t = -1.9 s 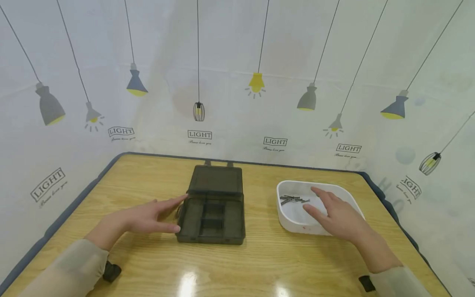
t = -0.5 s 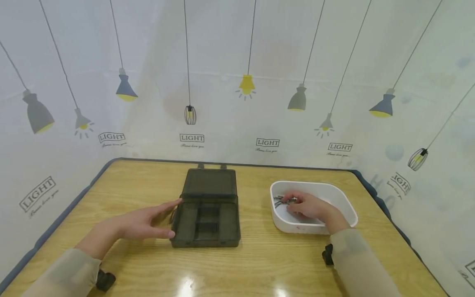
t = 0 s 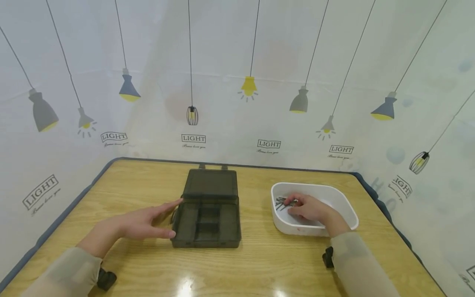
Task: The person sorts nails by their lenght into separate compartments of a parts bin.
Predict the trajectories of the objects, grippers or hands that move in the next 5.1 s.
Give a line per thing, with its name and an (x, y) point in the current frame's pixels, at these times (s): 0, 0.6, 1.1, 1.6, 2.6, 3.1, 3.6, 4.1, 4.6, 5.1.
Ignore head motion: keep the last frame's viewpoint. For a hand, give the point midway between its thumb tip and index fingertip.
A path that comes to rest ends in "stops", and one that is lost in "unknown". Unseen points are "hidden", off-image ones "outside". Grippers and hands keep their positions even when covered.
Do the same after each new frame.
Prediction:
long metal nail: hidden hidden hidden hidden hidden (287, 201) (288, 200) (288, 190) (265, 184) (236, 193)
right hand: (284, 206) (285, 204) (286, 206) (286, 207) (286, 206) (287, 206) (289, 200) (289, 190) (265, 186) (237, 193)

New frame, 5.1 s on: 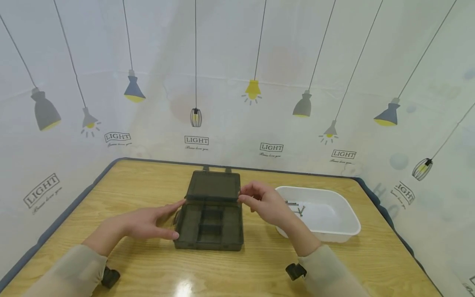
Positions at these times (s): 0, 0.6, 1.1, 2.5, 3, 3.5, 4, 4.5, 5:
long metal nail: (239, 196) (213, 207) (200, 216) (185, 233) stops
right hand: (240, 195) (216, 199) (205, 205) (207, 206) (250, 199) (286, 195) (295, 206) (295, 211) (294, 211)

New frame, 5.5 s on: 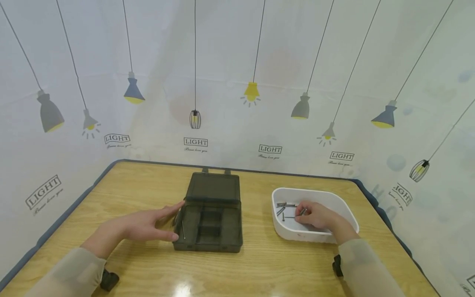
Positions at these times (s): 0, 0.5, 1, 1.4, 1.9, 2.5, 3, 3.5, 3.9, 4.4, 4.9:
long metal nail: (291, 217) (291, 217) (292, 216) (294, 210) (293, 203) (291, 194) (276, 188) (249, 194) (227, 205) (210, 212) (200, 218)
right hand: (294, 214) (294, 215) (295, 214) (296, 210) (295, 203) (289, 197) (273, 191) (247, 195) (230, 200) (213, 207) (203, 210)

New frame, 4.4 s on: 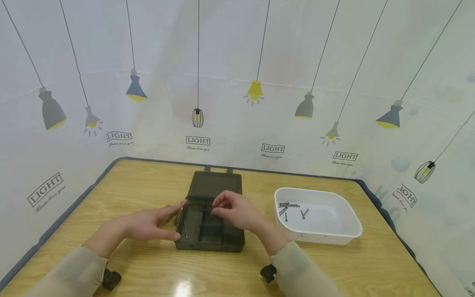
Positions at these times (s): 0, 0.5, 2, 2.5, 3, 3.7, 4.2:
long metal nail: (212, 212) (202, 218) (185, 236) stops
right hand: (215, 206) (205, 209) (213, 208) (257, 195) (287, 194) (299, 202) (299, 206)

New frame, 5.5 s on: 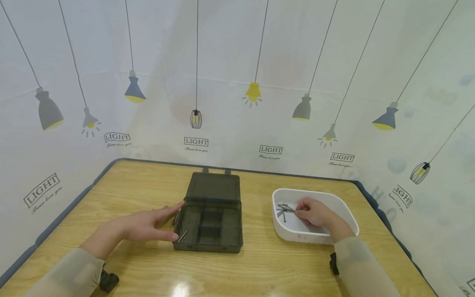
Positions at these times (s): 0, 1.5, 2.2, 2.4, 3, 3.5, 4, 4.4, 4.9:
long metal nail: (290, 209) (292, 201) (281, 190) (279, 187) (263, 187) (237, 189) (221, 193) (214, 196) (206, 208)
right hand: (294, 210) (295, 201) (282, 194) (278, 195) (262, 193) (238, 194) (222, 196) (215, 198) (209, 202)

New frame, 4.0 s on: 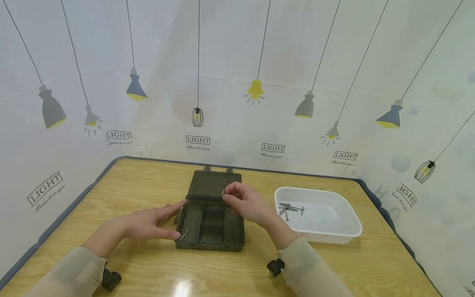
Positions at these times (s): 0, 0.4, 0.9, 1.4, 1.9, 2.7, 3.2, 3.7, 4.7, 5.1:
long metal nail: (223, 191) (216, 195) (208, 207) (199, 216) (186, 234) stops
right hand: (224, 195) (217, 196) (211, 201) (201, 207) (202, 209) (256, 193) (291, 192) (298, 205) stops

